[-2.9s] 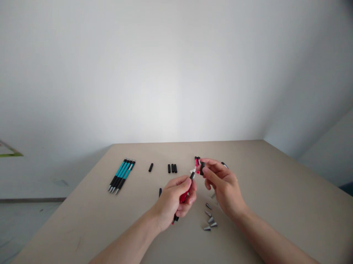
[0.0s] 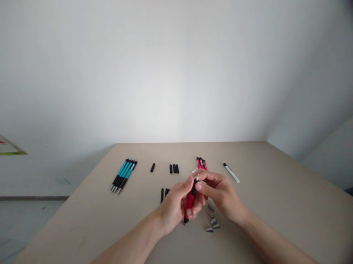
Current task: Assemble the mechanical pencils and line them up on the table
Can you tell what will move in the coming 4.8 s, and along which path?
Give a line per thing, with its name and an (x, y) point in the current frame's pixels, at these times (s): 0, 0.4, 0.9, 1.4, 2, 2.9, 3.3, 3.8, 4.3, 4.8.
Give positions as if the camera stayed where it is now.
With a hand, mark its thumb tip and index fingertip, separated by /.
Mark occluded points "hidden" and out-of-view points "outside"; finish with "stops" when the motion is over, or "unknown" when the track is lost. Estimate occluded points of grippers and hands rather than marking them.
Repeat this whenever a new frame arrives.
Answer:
red mechanical pencil: (191, 201) (193, 203) (193, 202) (193, 201) (193, 201) (189, 198) (188, 198) (184, 200) (182, 207) (181, 208)
black rubber grip sleeve: (195, 187) (196, 192) (196, 191) (196, 191) (196, 191) (192, 178) (192, 179) (191, 180) stops
silver cone tip: (211, 208) (211, 208) (211, 208) (211, 208) (211, 208) (211, 208) (209, 205) (206, 203) (199, 184) (196, 184)
left hand: (190, 176)/(203, 202) (193, 180)/(201, 208) (195, 180)/(210, 211) (194, 180)/(207, 207) (194, 182)/(208, 209) (195, 180)/(199, 185) (195, 182)/(197, 186) (193, 183)/(195, 185) (200, 182)/(198, 185) (199, 185)/(195, 190)
right hand: (197, 185)/(194, 188) (197, 190)/(197, 197) (197, 190)/(198, 197) (197, 190)/(197, 197) (198, 190)/(195, 196) (208, 180)/(213, 190) (216, 204)/(217, 209) (213, 202)/(213, 205) (201, 188)/(201, 194) (198, 185)/(194, 187)

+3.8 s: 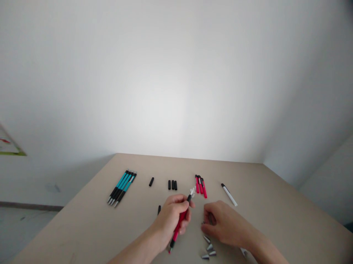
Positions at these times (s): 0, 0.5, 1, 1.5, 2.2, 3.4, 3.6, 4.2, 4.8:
red mechanical pencil: (181, 219) (179, 227) (178, 228) (182, 228) (185, 227) (191, 228) (188, 228) (190, 229) (190, 231)
black rubber grip sleeve: (189, 199) (190, 201) (188, 201) (192, 207) (195, 211) (197, 209) (196, 209) (195, 214) (196, 214)
silver cone tip: (203, 224) (196, 204) (194, 203) (198, 198) (199, 205) (199, 200) (199, 202) stops
left hand: (191, 203)/(193, 204) (197, 202)/(195, 205) (197, 204)/(193, 209) (195, 205)/(200, 215) (198, 208)/(202, 218) (202, 209)/(207, 223) (201, 209)/(205, 221) (199, 212)/(204, 217) (199, 213)/(205, 218)
right hand: (210, 225)/(209, 228) (198, 208)/(198, 215) (196, 205)/(192, 206) (202, 196)/(198, 198) (199, 202)/(198, 207) (201, 201)/(193, 200) (200, 201)/(196, 204) (198, 203)/(199, 208) (199, 204)/(199, 208)

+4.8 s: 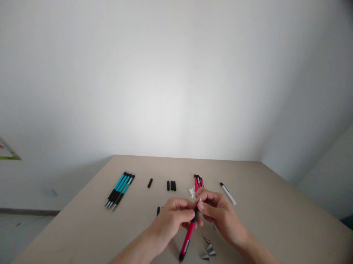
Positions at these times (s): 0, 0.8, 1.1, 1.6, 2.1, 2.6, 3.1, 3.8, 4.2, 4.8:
red mechanical pencil: (190, 232) (192, 232) (192, 233) (193, 233) (193, 234) (193, 236) (192, 237) (191, 238) (188, 234) (173, 174)
black rubber grip sleeve: (195, 215) (197, 215) (196, 216) (197, 215) (197, 214) (197, 214) (196, 216) (195, 217) (194, 212) (173, 187)
silver cone tip: (197, 205) (199, 203) (199, 203) (199, 203) (199, 205) (199, 205) (198, 206) (198, 206) (198, 202) (172, 198)
left hand: (199, 214)/(204, 218) (200, 214)/(202, 222) (201, 212)/(203, 221) (203, 213)/(205, 224) (205, 218)/(200, 224) (208, 223)/(194, 221) (209, 229)/(191, 220) (210, 233)/(191, 219) (204, 223)/(189, 217) (172, 192)/(174, 181)
right hand: (198, 204)/(198, 208) (198, 203)/(199, 209) (198, 204)/(199, 209) (198, 205)/(199, 211) (199, 207)/(198, 210) (199, 209)/(197, 211) (198, 209)/(197, 213) (197, 210)/(199, 213) (197, 203)/(196, 208) (199, 195)/(192, 189)

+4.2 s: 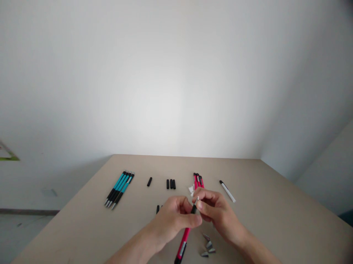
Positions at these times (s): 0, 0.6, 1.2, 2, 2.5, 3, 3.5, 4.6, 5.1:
red mechanical pencil: (187, 232) (172, 173) (153, 167) (141, 173) (140, 185) (133, 183) (133, 182) (131, 182) (130, 181)
black rubber grip sleeve: (194, 210) (171, 187) hidden hidden hidden hidden hidden hidden hidden
silver cone tip: (197, 200) (171, 197) hidden hidden hidden hidden hidden hidden hidden
left hand: (203, 221)/(188, 215) (171, 190)/(173, 180) (155, 172)/(152, 168) (138, 179)/(141, 179) (139, 188)/(137, 189) (132, 186)/(130, 186) (129, 185)/(129, 184) (128, 184)/(125, 184) (127, 182)/(125, 179)
right hand: (197, 202)/(196, 206) (198, 193)/(192, 187) (196, 196)/(191, 193) (195, 199)/(190, 196) (193, 200)/(189, 199) stops

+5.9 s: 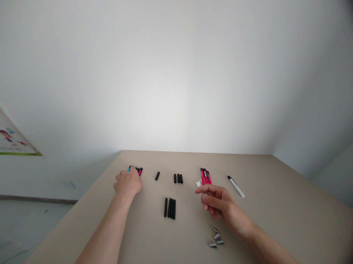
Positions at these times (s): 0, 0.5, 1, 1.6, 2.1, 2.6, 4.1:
red mechanical pencil: (140, 173) (140, 172) (135, 182) stops
red pencil barrel: (210, 179) (210, 179) (210, 181) (212, 177) (188, 188) (171, 182) (177, 191)
left hand: (134, 177)/(133, 173) (136, 177)/(136, 172) (138, 178)/(137, 169) (185, 184)/(187, 175) (186, 187)/(187, 188) (175, 182)/(174, 184) (182, 194)/(178, 195)
right hand: (201, 196)/(196, 194) (202, 191)/(198, 191) (215, 187)/(212, 187) (217, 182)/(218, 188) (195, 193)/(194, 196) (199, 205)/(198, 205) (228, 198)/(229, 202)

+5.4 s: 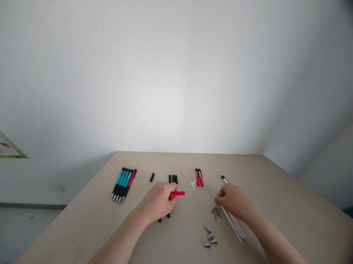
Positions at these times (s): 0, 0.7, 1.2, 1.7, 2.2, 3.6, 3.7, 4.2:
red pencil barrel: (175, 194) (180, 201) (179, 199) (176, 194) (181, 191) (168, 179) (167, 181) (168, 183)
thin white lead tube: (228, 219) (204, 187) (197, 192) (195, 196) (210, 181) (175, 170) (175, 173) (176, 174)
left hand: (178, 194)/(176, 202) (189, 205)/(188, 203) (178, 200)/(183, 207) (182, 193)/(184, 190) (184, 193)/(185, 198) (172, 179)/(173, 175) (172, 179)/(173, 179) (174, 180)/(175, 184)
right hand: (221, 198)/(221, 203) (213, 174)/(213, 184) (205, 189)/(205, 193) (199, 195)/(198, 202) (207, 182)/(203, 182) (208, 206)/(202, 210) (209, 209)/(203, 213) (219, 210)/(210, 207)

